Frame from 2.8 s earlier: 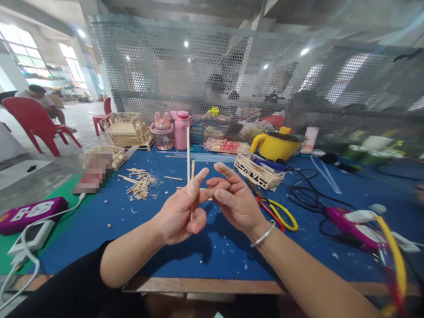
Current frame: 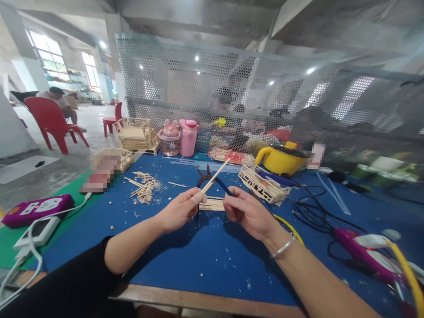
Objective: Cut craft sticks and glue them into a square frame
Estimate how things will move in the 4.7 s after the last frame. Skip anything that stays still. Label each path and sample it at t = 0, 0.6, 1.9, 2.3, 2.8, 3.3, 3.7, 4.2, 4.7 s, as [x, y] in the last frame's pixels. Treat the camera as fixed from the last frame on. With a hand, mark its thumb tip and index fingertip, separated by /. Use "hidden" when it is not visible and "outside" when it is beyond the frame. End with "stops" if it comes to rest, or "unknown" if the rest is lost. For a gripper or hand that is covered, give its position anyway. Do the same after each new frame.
blue-handled cutting pliers: [215, 180] [226, 202] [230, 204] [231, 204] [230, 204] [230, 204] [226, 204] [220, 193] [227, 197]
short wooden stick: [203, 192] [218, 206] [207, 197] [208, 198] [207, 198] [206, 198] [206, 199] [203, 192] [159, 163]
wooden stick: [213, 179] [228, 192] [217, 185] [218, 185] [217, 186] [217, 186] [215, 187] [210, 183] [160, 163]
left hand: [203, 191]/[203, 202] [217, 207]/[215, 219] [208, 200]/[207, 209] [210, 199]/[208, 210] [209, 200]/[208, 209] [208, 200]/[208, 210] [209, 200]/[208, 209] [206, 193]/[205, 202] [163, 164]/[166, 166]
right hand: [225, 197]/[231, 199] [224, 248]/[201, 206] [240, 225]/[215, 198] [244, 230]/[221, 210] [242, 228]/[223, 212] [239, 226]/[221, 210] [232, 221]/[217, 208] [227, 216]/[215, 202] [240, 210]/[233, 187]

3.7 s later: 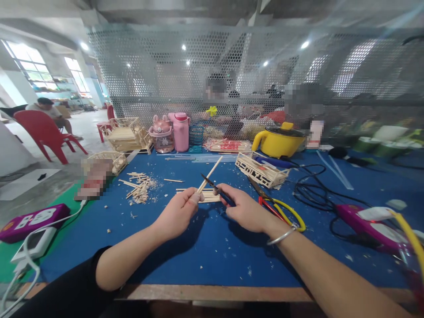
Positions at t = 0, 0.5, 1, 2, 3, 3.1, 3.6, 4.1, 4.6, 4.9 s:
blue-handled cutting pliers: [221, 193] [214, 183] [224, 186] [232, 179] [215, 186] stops
red and yellow scissors: [275, 208] [275, 208] [275, 208] [275, 208] [277, 212] [277, 210] [283, 218] [264, 218] [217, 192] [240, 175]
short wooden stick: [199, 191] [196, 184] [150, 160] [186, 183] [185, 190] [186, 189] [192, 198] [198, 196] [197, 188] [186, 188]
wooden stick: [207, 178] [203, 174] [151, 160] [188, 183] [187, 190] [187, 189] [193, 200] [198, 197] [198, 189] [188, 188]
left hand: [202, 191]/[203, 201] [198, 185]/[199, 194] [154, 161]/[158, 163] [194, 178]/[195, 180] [195, 182]/[193, 186] [195, 181]/[194, 187] [194, 202]/[191, 204] [195, 203]/[192, 204] [198, 198]/[193, 195] [192, 177]/[196, 180]
right hand: [229, 210]/[213, 199] [223, 206]/[210, 192] [239, 198]/[230, 176] [231, 187]/[242, 174] [262, 187]/[264, 190] [273, 206]/[276, 204] [286, 219]/[277, 201] [250, 214]/[251, 198] [215, 194]/[216, 189] [230, 178]/[229, 169]

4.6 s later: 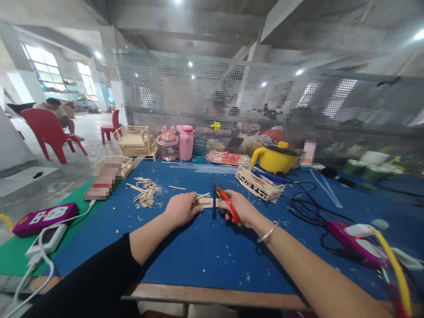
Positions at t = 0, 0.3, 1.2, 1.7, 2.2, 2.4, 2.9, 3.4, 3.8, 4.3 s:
red and yellow scissors: [225, 201] [245, 191] [236, 199] [254, 192] [242, 197] [236, 200] [240, 196] [237, 209] [234, 208] [234, 211]
short wooden stick: [201, 197] [193, 196] [218, 222] [226, 209] [222, 214] [214, 218] [205, 197] [201, 205] [203, 199] [202, 201]
wooden stick: [201, 198] [195, 196] [219, 223] [227, 210] [224, 215] [215, 219] [206, 198] [202, 205] [204, 200] [204, 201]
left hand: [202, 206]/[197, 203] [199, 186]/[202, 189] [227, 216]/[227, 225] [223, 235]/[227, 218] [225, 236]/[222, 240] [223, 207]/[226, 221] [214, 200]/[211, 210] [213, 201]/[210, 211] [209, 200]/[209, 211] [209, 202]/[206, 212]
right hand: [217, 204]/[218, 199] [233, 189]/[231, 182] [221, 203]/[225, 189] [236, 192]/[242, 180] [226, 202]/[231, 180] [219, 209]/[225, 184] [225, 197]/[226, 187] [225, 215]/[220, 206] [225, 213]/[216, 200] [223, 215]/[215, 204]

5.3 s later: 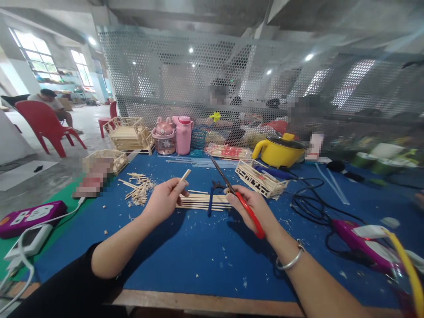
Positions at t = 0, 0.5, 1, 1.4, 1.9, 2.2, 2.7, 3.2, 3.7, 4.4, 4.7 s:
blue-handled cutting pliers: [216, 192] [216, 192] [216, 192] [216, 192] [215, 190] [220, 184] stops
red and yellow scissors: [238, 198] [263, 204] [262, 204] [265, 213] [273, 204] stops
short wooden stick: [180, 182] [170, 189] [168, 178] [169, 178] [188, 203] [194, 199] [202, 213] [200, 216] [203, 209] [201, 211] [206, 212]
wooden stick: [182, 183] [172, 187] [170, 175] [171, 177] [189, 204] [195, 200] [199, 212] [198, 206] [192, 203] [208, 233] [205, 233]
left hand: [188, 183]/[188, 191] [175, 180]/[179, 180] [173, 174]/[171, 185] [175, 174]/[179, 180] [194, 208]/[188, 218] [192, 201]/[189, 206] [195, 212]/[196, 214] [192, 205]/[192, 211] [188, 206]/[187, 211] [206, 231]/[204, 235] [201, 209]/[201, 211]
right hand: [225, 195]/[224, 195] [252, 206]/[257, 206] [259, 208]/[262, 205] [267, 215]/[263, 201] [203, 213]/[201, 189] [200, 203]/[199, 190] [206, 220]/[205, 213] [211, 216]/[212, 218] [215, 210]/[218, 213] [214, 210]/[217, 214] [218, 206]/[216, 207]

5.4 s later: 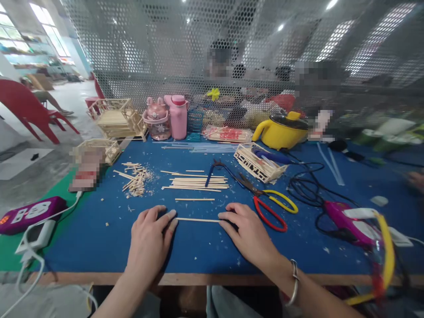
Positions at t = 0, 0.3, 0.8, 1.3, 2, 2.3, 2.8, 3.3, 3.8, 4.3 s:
wooden stick: [198, 220] [197, 219] [197, 220] [197, 220] [197, 220] [197, 220] [197, 220] [197, 220] [189, 221] [190, 224]
long wooden stick: hidden hidden hidden [188, 174] [199, 173] [176, 173] [161, 239] [166, 240] stops
left hand: [173, 221]/[175, 213] [173, 220]/[175, 218] [161, 200]/[161, 192] [170, 171]/[173, 171] [178, 165]/[180, 168] [155, 184]/[158, 184] [162, 261]/[162, 238] [158, 273]/[166, 244] [163, 267]/[170, 243] [164, 265]/[170, 237]
right hand: [222, 220]/[218, 219] [220, 218]/[217, 221] [238, 190]/[234, 185] [226, 180]/[222, 176] [235, 175]/[231, 173] [234, 176]/[231, 174] [217, 190]/[212, 189] [210, 210]/[210, 210] [199, 222]/[199, 224] [200, 224]/[200, 228]

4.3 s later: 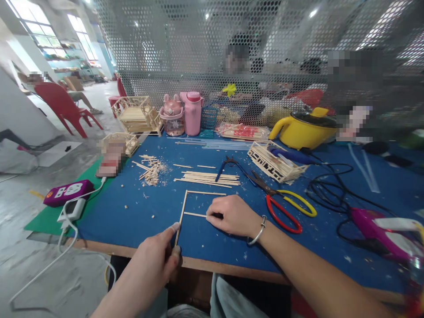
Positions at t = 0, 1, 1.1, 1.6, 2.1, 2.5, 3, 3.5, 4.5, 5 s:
left hand: [174, 248]/[180, 225] [177, 189]/[180, 187] [181, 184]/[184, 184] [184, 188]/[186, 189] [184, 189]/[187, 189] [183, 187]/[186, 186] [163, 214]/[166, 205] [179, 222]/[175, 226] [194, 180]/[195, 182] [191, 167]/[195, 168]
right hand: [209, 216]/[209, 220] [222, 193]/[220, 192] [221, 193]/[218, 191] [214, 192]/[213, 196] [213, 192]/[212, 196] [225, 183]/[223, 185] [238, 179]/[236, 181] [202, 223]/[205, 219] [230, 181]/[225, 181] [229, 172]/[225, 172]

